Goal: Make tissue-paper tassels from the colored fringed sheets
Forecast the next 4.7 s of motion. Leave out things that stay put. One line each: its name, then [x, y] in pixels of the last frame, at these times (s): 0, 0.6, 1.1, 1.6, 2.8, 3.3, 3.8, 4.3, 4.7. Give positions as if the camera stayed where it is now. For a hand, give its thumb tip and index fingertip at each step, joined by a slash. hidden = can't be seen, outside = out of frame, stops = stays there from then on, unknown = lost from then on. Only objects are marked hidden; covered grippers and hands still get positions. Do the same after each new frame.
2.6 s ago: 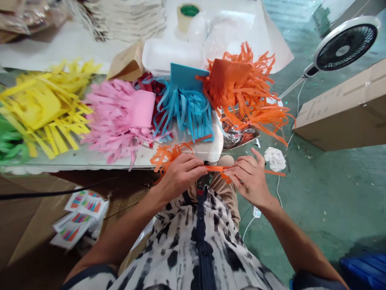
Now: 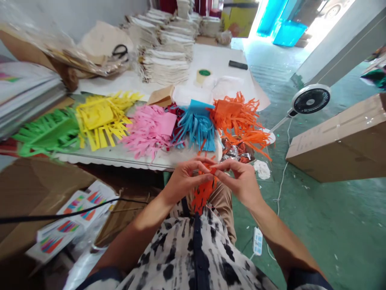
orange fringed tissue sheet: [204, 185] [192, 159] [180, 157] [185, 155] [196, 169] [197, 170] [200, 170] [201, 170] [206, 176]
left hand: [215, 177]/[211, 177] [200, 145]/[198, 142] [184, 136]/[184, 139] [194, 143]/[194, 142] [209, 165]/[209, 165] [213, 166]/[213, 166] [215, 171]/[212, 163] [214, 166]/[209, 166] [219, 172]/[220, 176]
right hand: [214, 171]/[212, 171] [202, 99]/[202, 98] [201, 92]/[202, 95] [196, 142]/[193, 144] [213, 163]/[208, 160] [216, 164]/[215, 166] [219, 164]/[219, 169] [217, 167]/[215, 166] [220, 175]/[218, 176]

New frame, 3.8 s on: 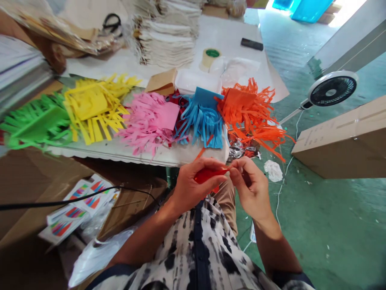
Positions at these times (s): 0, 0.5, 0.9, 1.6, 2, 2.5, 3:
orange fringed tissue sheet: [208, 175] [208, 174] [214, 180] [230, 181] [232, 179] [249, 145] [252, 123]
left hand: [226, 178]/[222, 168] [224, 171]/[218, 170] [229, 177]/[229, 180] [241, 180]/[230, 190] [249, 159]/[243, 170] [248, 151]/[244, 160] [200, 96]/[194, 92]
right hand: [230, 170]/[229, 174] [228, 172]/[225, 170] [230, 180]/[228, 182] [249, 175]/[247, 179] [256, 153]/[249, 147] [278, 121]/[271, 130] [247, 130]/[242, 124]

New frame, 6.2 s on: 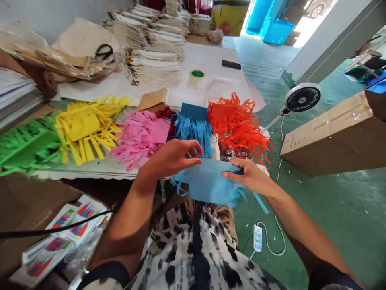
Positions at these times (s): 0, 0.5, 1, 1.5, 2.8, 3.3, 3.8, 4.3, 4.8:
blue fringed tissue sheet: [211, 179] [212, 168] [215, 171] [215, 168] [217, 168] [218, 165] [204, 165] [215, 165] [215, 170]
left hand: [202, 161]/[202, 156] [212, 184]/[218, 178] [206, 175]/[207, 176] [203, 177]/[210, 174] [206, 166]/[213, 160] [209, 175]/[219, 174] [182, 163]/[183, 169] [211, 173]/[217, 168] [206, 172]/[206, 172]
right hand: [222, 173]/[231, 176] [219, 188]/[219, 168] [228, 176]/[225, 178] [232, 182]/[223, 174] [223, 164]/[228, 169] [231, 175]/[222, 167] [221, 174]/[220, 169] [219, 174]/[217, 167] [226, 174]/[225, 176]

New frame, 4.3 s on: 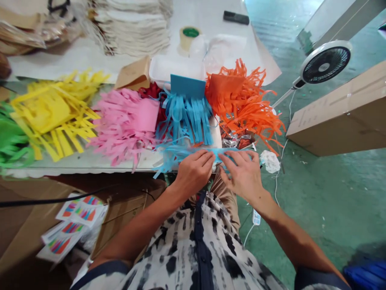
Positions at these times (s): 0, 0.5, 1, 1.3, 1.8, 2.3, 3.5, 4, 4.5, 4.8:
blue fringed tissue sheet: [216, 155] [216, 161] [214, 159] [219, 159] [216, 159] [216, 158] [214, 155] [218, 156] [209, 165] [209, 168]
left hand: [212, 164]/[218, 157] [205, 164]/[205, 163] [201, 155]/[196, 156] [206, 156]/[210, 153] [203, 160]/[210, 161] [212, 161]/[213, 161] [205, 152]/[199, 152] [204, 158]/[210, 158] [202, 177]/[207, 171] [199, 172]/[205, 172]
right hand: [221, 165]/[219, 157] [229, 165]/[228, 167] [227, 158]/[232, 164] [237, 159]/[235, 154] [223, 173]/[218, 159] [223, 163]/[220, 160] [226, 152]/[229, 155] [231, 162]/[225, 158] [217, 173]/[214, 166] [218, 174]/[214, 170]

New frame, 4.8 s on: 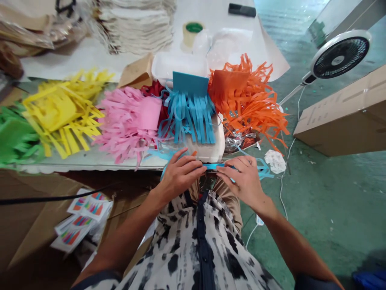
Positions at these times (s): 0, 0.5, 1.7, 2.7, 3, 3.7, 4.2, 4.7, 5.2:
blue fringed tissue sheet: [211, 167] [209, 168] [213, 169] [208, 170] [216, 169] [219, 192] [191, 172] [179, 166] [176, 171]
left hand: [201, 171]/[207, 171] [199, 171]/[202, 172] [205, 167]/[203, 167] [197, 172]/[205, 164] [212, 176]/[217, 173] [236, 187]/[229, 185] [200, 150]/[193, 152] [181, 141]/[182, 145] [172, 143]/[175, 147]
right hand: [220, 173]/[217, 169] [222, 173]/[217, 173] [224, 170]/[224, 169] [219, 175]/[216, 176] [225, 177]/[222, 174] [237, 173]/[233, 172] [195, 94]/[195, 98] [193, 81]/[193, 77] [174, 89]/[175, 89]

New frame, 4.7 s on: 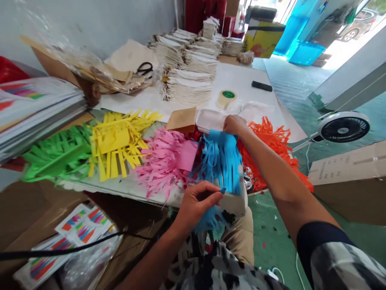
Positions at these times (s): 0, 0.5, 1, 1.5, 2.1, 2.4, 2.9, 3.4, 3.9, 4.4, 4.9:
blue fringed tissue sheet: [210, 215] [210, 227] [231, 248] [237, 254] [239, 250] [239, 249] [238, 240] [250, 250] [261, 218] [288, 158] [288, 158]
left hand: [224, 195]/[221, 196] [222, 199]/[219, 201] [250, 234]/[245, 234] [258, 244]/[255, 247] [261, 246]/[262, 246] [259, 242]/[262, 245] [257, 237]/[253, 235] [268, 249]/[259, 252] [259, 229]/[255, 233] [242, 205]/[244, 208] [222, 173]/[223, 174]
right hand: [225, 132]/[224, 127] [231, 155]/[228, 152] [254, 224]/[250, 220] [260, 233]/[259, 233] [263, 235]/[260, 235] [261, 237]/[260, 239] [259, 234]/[256, 231] [274, 238]/[271, 244] [290, 204]/[282, 214] [266, 169]/[258, 160] [236, 145]/[235, 141]

